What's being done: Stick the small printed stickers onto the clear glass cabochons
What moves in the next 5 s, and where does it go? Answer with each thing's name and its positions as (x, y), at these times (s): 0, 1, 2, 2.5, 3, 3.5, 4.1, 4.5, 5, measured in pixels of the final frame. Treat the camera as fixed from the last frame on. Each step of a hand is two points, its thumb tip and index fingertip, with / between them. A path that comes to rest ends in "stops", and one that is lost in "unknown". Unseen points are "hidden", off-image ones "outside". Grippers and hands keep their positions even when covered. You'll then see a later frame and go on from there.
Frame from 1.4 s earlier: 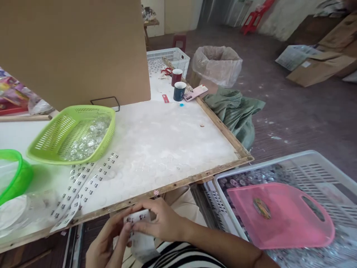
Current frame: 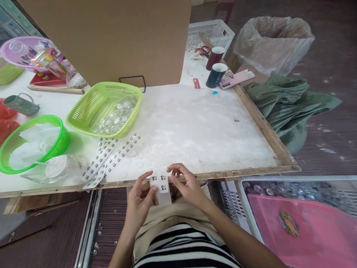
white strip of printed stickers: (161, 187) (161, 188) (159, 195) (154, 206) (149, 211) (148, 210) (148, 213) (147, 212) (130, 206)
small printed sticker: hidden hidden hidden (145, 167) (137, 166) hidden hidden hidden (139, 166)
left hand: (156, 186)/(151, 173) (159, 189)/(157, 182) (156, 187)/(159, 191) (146, 201)/(150, 204) (141, 205)/(144, 206) (140, 205)/(144, 206) (138, 209)/(143, 207) (135, 209)/(140, 206) (126, 206)/(129, 200)
right hand: (171, 176)/(168, 170) (163, 186)/(165, 191) (161, 185)/(160, 173) (146, 165)/(148, 153) (140, 165)/(134, 155) (138, 160)/(131, 150) (121, 176)/(121, 177) (121, 176)/(120, 176) (124, 189)/(126, 191)

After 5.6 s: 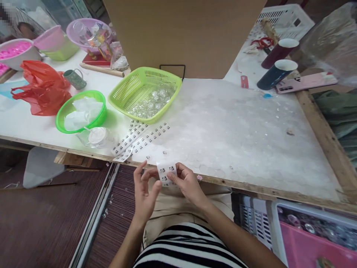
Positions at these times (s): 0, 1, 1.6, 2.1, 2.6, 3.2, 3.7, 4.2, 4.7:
white strip of printed stickers: (167, 174) (170, 181) (170, 181) (164, 184) (164, 184) (166, 184) (167, 182) (161, 179) (163, 179)
left hand: (157, 179)/(145, 162) (165, 173)/(165, 176) (164, 180)/(165, 180) (158, 182)/(161, 182) (158, 182)/(160, 182) (160, 182)/(162, 181) (161, 181)/(163, 181) (156, 176)/(157, 177) (160, 173)/(160, 175)
right hand: (167, 173)/(170, 173) (182, 167)/(181, 168) (164, 148)/(167, 137) (154, 146)/(152, 137) (152, 148)/(152, 138) (159, 135)/(160, 135) (165, 137)/(163, 138) (158, 151)/(159, 150) (167, 170)/(168, 171)

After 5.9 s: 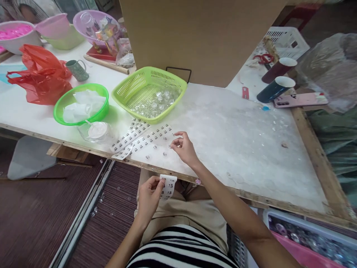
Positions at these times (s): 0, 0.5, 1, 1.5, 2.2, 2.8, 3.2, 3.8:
white strip of printed stickers: (168, 186) (166, 185) (166, 186) (165, 186) (163, 184) (162, 191) (166, 189) (162, 190)
right hand: (172, 145)/(176, 136) (169, 144)/(164, 136) (161, 160)/(161, 160) (159, 160)/(158, 156) (166, 174)/(166, 177) (172, 168)/(171, 170) (173, 163)/(176, 153) (168, 163)/(165, 154)

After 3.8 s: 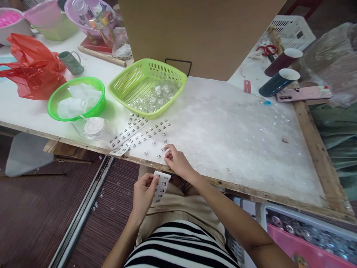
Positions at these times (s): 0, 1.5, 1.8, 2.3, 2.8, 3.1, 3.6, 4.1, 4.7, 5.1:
right hand: (167, 159)/(164, 150) (171, 150)/(169, 148) (170, 148)/(170, 149) (168, 169)/(167, 170) (166, 169)/(168, 154) (172, 160)/(176, 148) (176, 160)/(175, 149) (181, 153)/(180, 150) (181, 163)/(179, 163) (172, 172)/(173, 169)

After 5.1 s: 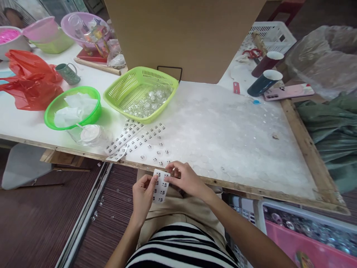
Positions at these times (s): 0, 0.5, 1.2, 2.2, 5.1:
white strip of printed stickers: (161, 186) (162, 187) (171, 184) (164, 185) (222, 195)
left hand: (157, 177)/(156, 185) (162, 176)/(161, 179) (170, 178)/(165, 177) (165, 179)/(161, 185) (235, 188)/(215, 179)
right hand: (167, 174)/(168, 172) (168, 175)/(168, 177) (176, 171)/(179, 160) (182, 156)/(183, 146) (223, 182)/(226, 180)

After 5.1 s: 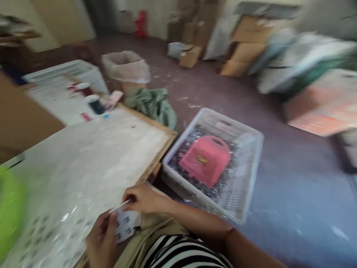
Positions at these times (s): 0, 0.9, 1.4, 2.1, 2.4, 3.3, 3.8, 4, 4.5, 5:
white strip of printed stickers: (126, 223) (104, 255) (106, 253) (102, 263) (98, 266) (95, 265) (93, 265) (91, 267) outside (93, 263)
left hand: (119, 215)/(115, 217) (97, 251)/(103, 248) (101, 248)/(108, 252) (93, 267)/outside outside outside outside/(90, 260) outside/(89, 266) outside/(88, 265) outside
right hand: (121, 211)/(123, 205) (105, 237)/(107, 236) (102, 238)/(94, 226) (93, 217)/(82, 209) (93, 219)/(77, 220) (78, 219)/(76, 219) (88, 252)/(95, 248) (89, 252)/(88, 251) (90, 253)/(95, 255) (85, 250)/(78, 242)

